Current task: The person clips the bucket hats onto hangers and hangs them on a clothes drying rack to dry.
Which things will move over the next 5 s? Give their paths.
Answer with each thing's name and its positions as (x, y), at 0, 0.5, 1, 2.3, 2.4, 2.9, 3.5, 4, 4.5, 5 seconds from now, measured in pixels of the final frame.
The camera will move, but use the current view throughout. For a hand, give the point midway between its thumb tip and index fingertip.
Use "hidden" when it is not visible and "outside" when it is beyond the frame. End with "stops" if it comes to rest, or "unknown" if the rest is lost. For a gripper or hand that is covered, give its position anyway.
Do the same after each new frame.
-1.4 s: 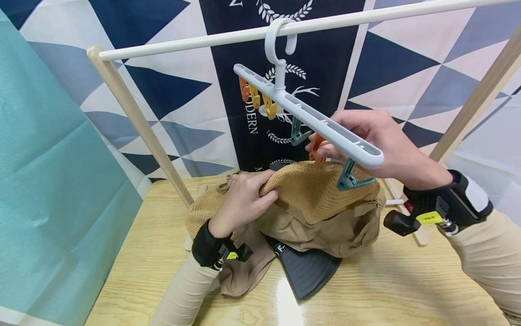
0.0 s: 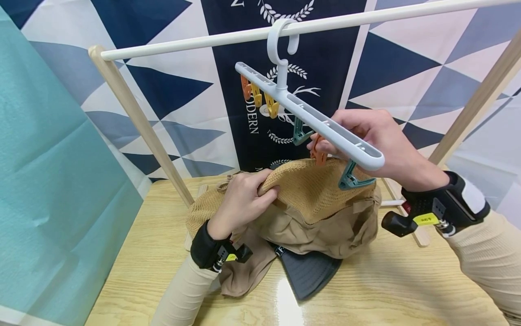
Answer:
tan bucket hat with woven crown: (322, 206) (311, 204) (305, 199) (310, 204) stops

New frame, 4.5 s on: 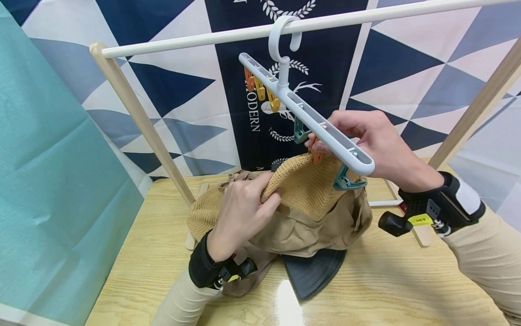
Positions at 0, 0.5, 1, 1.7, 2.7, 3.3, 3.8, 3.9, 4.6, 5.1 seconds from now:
right hand: (323, 146) (323, 145) (323, 146) (324, 150) (325, 152) (338, 147) (352, 142) (353, 142) (361, 139) (363, 140)

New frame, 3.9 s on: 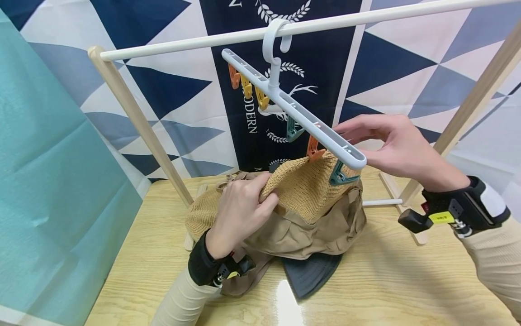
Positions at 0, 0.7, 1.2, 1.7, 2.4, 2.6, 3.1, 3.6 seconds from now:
right hand: (347, 143) (355, 141) (357, 141) (363, 143) (371, 138) (366, 145) (353, 151) (348, 154)

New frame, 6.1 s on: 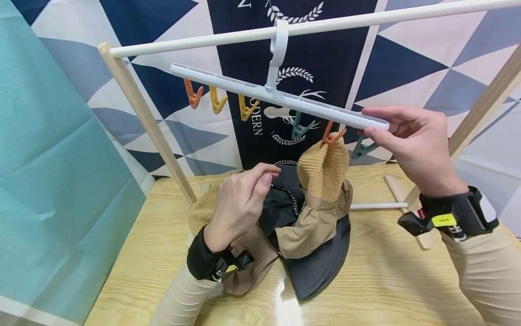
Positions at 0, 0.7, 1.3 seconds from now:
right hand: (375, 120) (374, 112) (377, 109)

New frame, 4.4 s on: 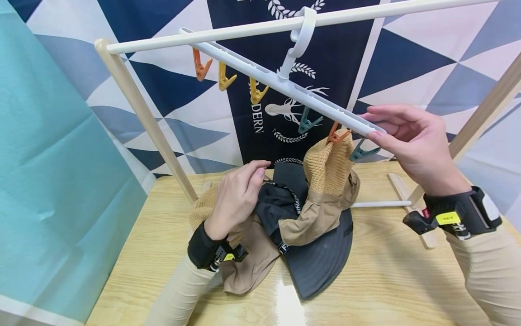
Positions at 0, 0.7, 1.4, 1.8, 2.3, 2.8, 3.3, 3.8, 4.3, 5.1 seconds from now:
left hand: (275, 167) (263, 176) (265, 175) (265, 176) (270, 182) (277, 193) (279, 195) (280, 197) (279, 198) (274, 187)

